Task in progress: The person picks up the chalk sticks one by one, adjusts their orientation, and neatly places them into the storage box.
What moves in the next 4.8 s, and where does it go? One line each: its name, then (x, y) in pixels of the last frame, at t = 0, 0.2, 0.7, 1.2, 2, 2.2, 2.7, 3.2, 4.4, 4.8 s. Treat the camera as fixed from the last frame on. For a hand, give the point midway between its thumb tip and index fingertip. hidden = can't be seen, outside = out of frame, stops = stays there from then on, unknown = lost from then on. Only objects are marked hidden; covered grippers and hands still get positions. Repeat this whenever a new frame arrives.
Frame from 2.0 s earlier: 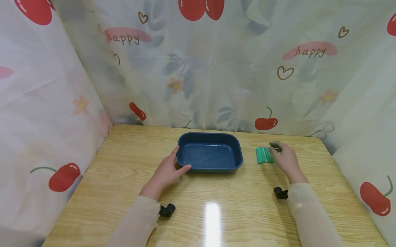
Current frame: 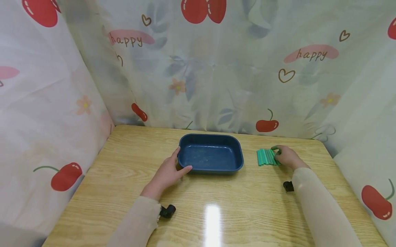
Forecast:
green chalk stick: (275, 157) (276, 158) (279, 160) (279, 160) (275, 154) (271, 152) (258, 147) (247, 143) (221, 138) (211, 140)
right hand: (271, 152) (272, 153) (273, 155) (274, 154) (270, 148) (267, 147) (255, 141) (245, 136) (219, 132) (210, 134)

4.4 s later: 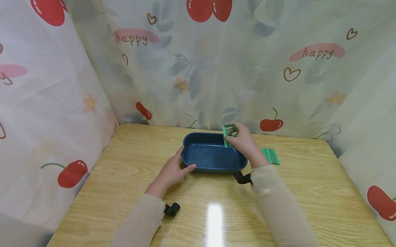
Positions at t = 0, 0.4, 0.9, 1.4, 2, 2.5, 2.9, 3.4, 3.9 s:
green chalk stick: (225, 137) (215, 138) (204, 142) (199, 147) (196, 153) (192, 155) stops
right hand: (223, 131) (214, 132) (204, 136) (198, 143) (197, 148) (196, 149) (197, 148) (201, 146) (207, 144)

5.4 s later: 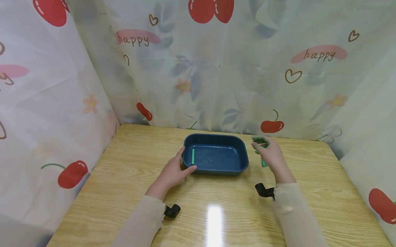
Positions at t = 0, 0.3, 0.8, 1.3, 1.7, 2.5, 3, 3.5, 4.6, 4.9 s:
green chalk stick: (277, 158) (277, 158) (277, 158) (277, 158) (277, 158) (277, 158) (279, 159) (280, 159) (270, 147) (265, 143)
right hand: (250, 139) (260, 140) (271, 143) (273, 147) (274, 149) (273, 152) (275, 154) (275, 153) (266, 140) (261, 136)

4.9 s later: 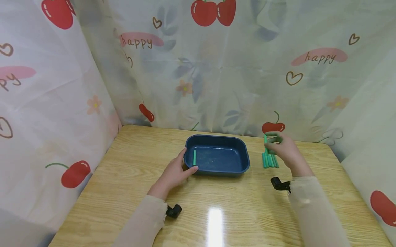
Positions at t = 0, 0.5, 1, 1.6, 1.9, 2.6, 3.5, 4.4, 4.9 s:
green chalk stick: (266, 145) (252, 142) (236, 142) (219, 145) (212, 148) (205, 154) (199, 157) stops
right hand: (262, 138) (249, 134) (235, 135) (219, 139) (212, 141) (204, 148) (201, 149) (212, 145) (220, 142)

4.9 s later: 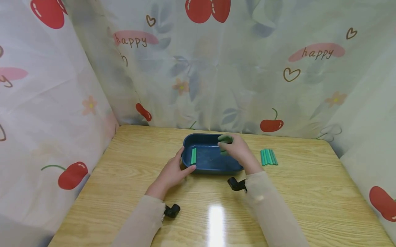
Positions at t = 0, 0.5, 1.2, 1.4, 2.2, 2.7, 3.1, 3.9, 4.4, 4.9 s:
right hand: (218, 141) (230, 138) (252, 135) (257, 136) (270, 142) (272, 146) (271, 149) stops

